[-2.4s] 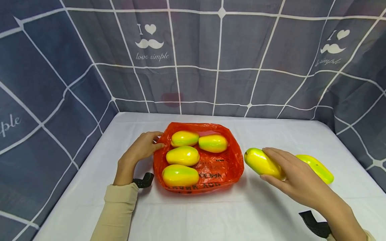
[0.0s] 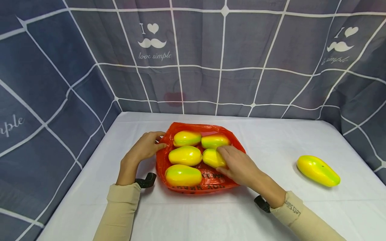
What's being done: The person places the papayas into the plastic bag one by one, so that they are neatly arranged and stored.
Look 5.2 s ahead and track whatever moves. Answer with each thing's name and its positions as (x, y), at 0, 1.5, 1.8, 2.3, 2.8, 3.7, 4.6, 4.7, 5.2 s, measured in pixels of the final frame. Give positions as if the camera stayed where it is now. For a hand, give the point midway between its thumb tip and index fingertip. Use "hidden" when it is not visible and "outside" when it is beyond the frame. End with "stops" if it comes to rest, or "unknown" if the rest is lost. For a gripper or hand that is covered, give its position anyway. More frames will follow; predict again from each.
right hand: (216, 161) (214, 159) (214, 159) (214, 159) (222, 160) (238, 169) (266, 178) (270, 179) (290, 180)

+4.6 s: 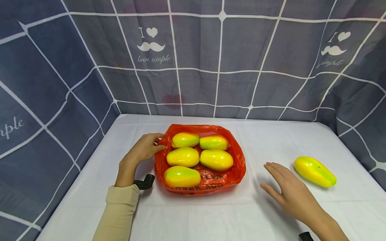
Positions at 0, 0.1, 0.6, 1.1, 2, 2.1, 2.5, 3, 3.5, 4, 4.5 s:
yellow-green papaya: (315, 171) (315, 171) (315, 171) (315, 171) (312, 170) (313, 170) (311, 170) (311, 170) (311, 170) (312, 170) (303, 168)
right hand: (264, 178) (268, 179) (287, 180) (304, 178) (312, 168) (312, 167) (314, 165) (314, 167) (314, 167) (314, 167) (303, 165)

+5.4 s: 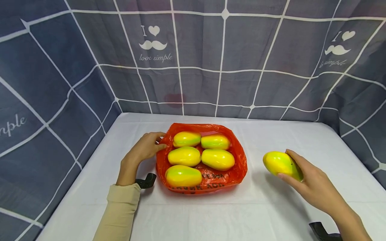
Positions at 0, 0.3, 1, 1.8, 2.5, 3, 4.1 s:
yellow-green papaya: (283, 166) (277, 164) (264, 165) (237, 157) (221, 165) (216, 173) (215, 178)
right hand: (284, 163) (276, 164) (263, 165) (237, 157) (220, 167) (215, 176) (213, 180)

